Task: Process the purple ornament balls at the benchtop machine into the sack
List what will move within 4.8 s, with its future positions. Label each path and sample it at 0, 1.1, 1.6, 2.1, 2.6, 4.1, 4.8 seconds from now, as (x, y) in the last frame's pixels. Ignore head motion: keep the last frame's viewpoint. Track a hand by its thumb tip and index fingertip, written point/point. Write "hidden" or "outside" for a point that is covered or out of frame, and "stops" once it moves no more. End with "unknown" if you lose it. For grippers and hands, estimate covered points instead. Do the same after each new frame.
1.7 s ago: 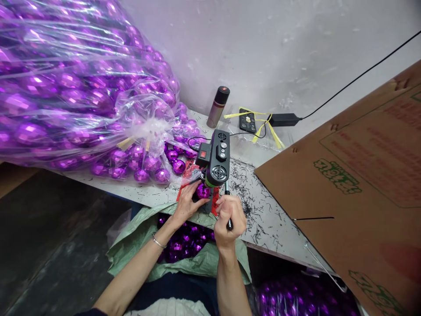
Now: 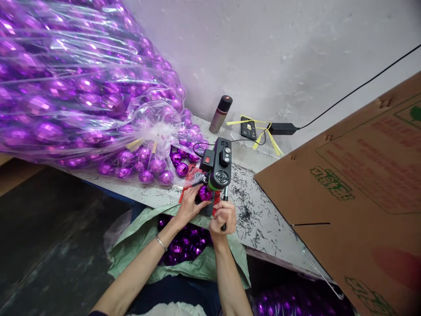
purple ornament ball: (182, 169) hidden (189, 180) (202, 192) (206, 192) (206, 193) (199, 216)
black-handled drill press lever: (223, 226) (229, 226) (241, 217) (240, 220) (238, 222) (221, 227) (231, 225)
left hand: (209, 200)/(204, 185) (183, 172)/(192, 163) (193, 186)/(189, 171) (205, 201)/(201, 186) (209, 199)/(206, 185) (209, 201)/(205, 185) (200, 222)/(197, 199)
right hand: (225, 212)/(215, 217) (226, 207)/(217, 217) (235, 197)/(225, 211) (234, 198)/(225, 211) (233, 201)/(222, 211) (222, 213)/(212, 217) (228, 206)/(218, 216)

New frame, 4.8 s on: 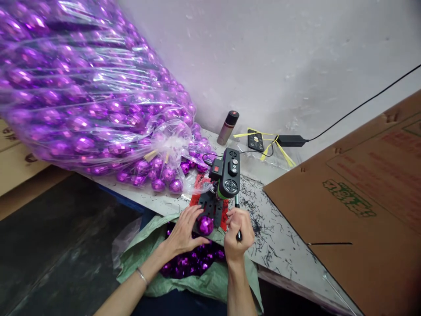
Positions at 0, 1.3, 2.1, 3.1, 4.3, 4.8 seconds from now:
purple ornament ball: (185, 167) (200, 196) (213, 202) (213, 203) (206, 245) hidden
purple ornament ball: hidden (192, 171) (192, 171) (192, 171) (192, 171) (191, 185)
black-handled drill press lever: (239, 235) (249, 228) (242, 233) (231, 237) (237, 235) (236, 235)
left hand: (207, 232)/(205, 208) (201, 198)/(200, 189) (214, 209)/(212, 195) (215, 211)/(211, 195) (204, 221)/(201, 199) (195, 179)/(196, 166)
right hand: (235, 216)/(226, 226) (242, 205)/(233, 219) (237, 213)/(228, 222) (230, 224)/(221, 226) (235, 216)/(225, 226) (234, 216)/(224, 226)

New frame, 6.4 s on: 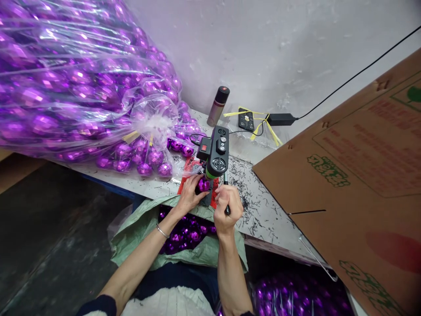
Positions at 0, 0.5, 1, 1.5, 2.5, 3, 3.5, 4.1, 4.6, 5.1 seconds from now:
purple ornament ball: (204, 185) (204, 185) (204, 185) (205, 185) (199, 197) hidden hidden hidden hidden hidden
purple ornament ball: hidden hidden hidden hidden hidden hidden hidden (189, 179) (200, 182) (203, 184)
left hand: (206, 189)/(204, 175) (206, 191)/(203, 176) (206, 191)/(203, 176) (208, 192)/(204, 177) (200, 206)/(198, 188) (189, 204)/(192, 196) unknown
right hand: (224, 192)/(214, 200) (220, 198)/(210, 203) (220, 201)/(211, 204) (220, 202)/(211, 206) (227, 188)/(219, 201) (223, 192)/(215, 204) (223, 192)/(215, 203) (227, 187)/(218, 199) (228, 187)/(218, 197) (223, 194)/(213, 203)

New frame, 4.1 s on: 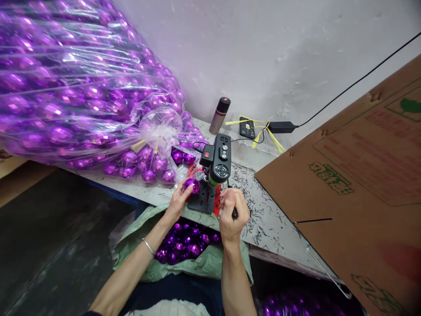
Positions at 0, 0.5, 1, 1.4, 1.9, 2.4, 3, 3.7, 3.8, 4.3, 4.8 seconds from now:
purple ornament ball: (191, 186) (203, 190) (205, 192) (206, 192) (206, 192) (205, 192) (194, 233) hidden hidden hidden hidden
purple ornament ball: (189, 159) (189, 159) (189, 159) (189, 159) (189, 159) (189, 159) (189, 159) (192, 158) (190, 159) (197, 187) (204, 191)
black-handled drill press lever: (235, 213) (235, 214) (228, 219) (223, 222) (223, 221) (222, 222) (228, 218) (226, 219) (227, 219) (237, 209) (235, 213)
left hand: (193, 185)/(191, 178) (208, 197)/(202, 183) (209, 199)/(204, 184) (209, 200)/(204, 184) (209, 200)/(204, 184) (209, 199)/(204, 184) (194, 194)/(192, 178) (197, 164)/(194, 155) (195, 160)/(191, 153) (201, 190)/(196, 179) (207, 198)/(203, 183)
right hand: (229, 194)/(220, 206) (230, 194)/(221, 205) (225, 202)/(216, 210) (221, 207)/(213, 211) (222, 209)/(213, 213) (223, 206)/(214, 212) (225, 201)/(216, 210) (224, 201)/(216, 211) (224, 201)/(216, 210) (231, 187)/(223, 201) (229, 194)/(221, 204)

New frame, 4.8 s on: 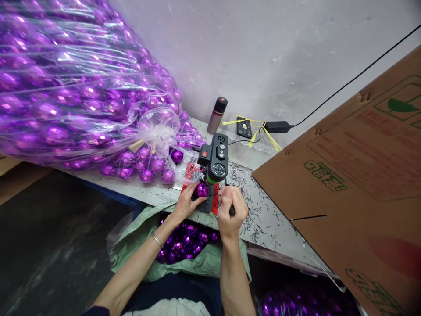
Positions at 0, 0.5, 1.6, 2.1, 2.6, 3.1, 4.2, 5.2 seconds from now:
purple ornament ball: (202, 190) (204, 191) (204, 191) (197, 208) hidden hidden hidden hidden
purple ornament ball: (177, 156) (177, 156) (177, 156) (177, 156) (179, 166) (180, 175) (204, 189) (203, 189)
black-handled drill press lever: (232, 211) (221, 217) (217, 220) (228, 214) (224, 217) (230, 210) (228, 215) (220, 219)
left hand: (204, 197)/(201, 182) (204, 197)/(201, 183) (205, 198)/(202, 184) (200, 221)/(195, 196) (179, 159)/(184, 152) (183, 175)/(182, 168) (207, 196)/(202, 182) (208, 197)/(203, 183)
right hand: (226, 192)/(218, 202) (220, 202)/(211, 208) (216, 207)/(209, 212) (225, 196)/(217, 206) (221, 200)/(213, 210) (226, 192)/(217, 202) (223, 197)/(215, 205) (220, 206)/(211, 210)

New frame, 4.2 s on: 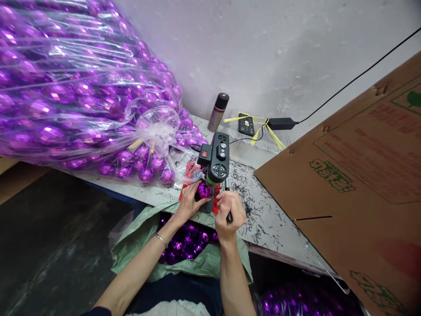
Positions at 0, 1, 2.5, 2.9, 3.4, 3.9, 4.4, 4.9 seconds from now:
purple ornament ball: hidden hidden hidden hidden hidden hidden (171, 175) (182, 191)
black-handled drill press lever: (230, 218) (221, 221) (225, 219) stops
large clear plastic bag of purple balls: (84, 93) (84, 93) (39, 70) (30, 62) (48, 66) (66, 73) (91, 83) (91, 83)
left hand: (207, 196)/(202, 182) (209, 197)/(204, 183) (169, 166)/(170, 160) (154, 170)/(159, 166) (170, 152)/(174, 150) unknown
right hand: (225, 199)/(216, 207) (221, 208)/(212, 212) (223, 200)/(213, 210) stops

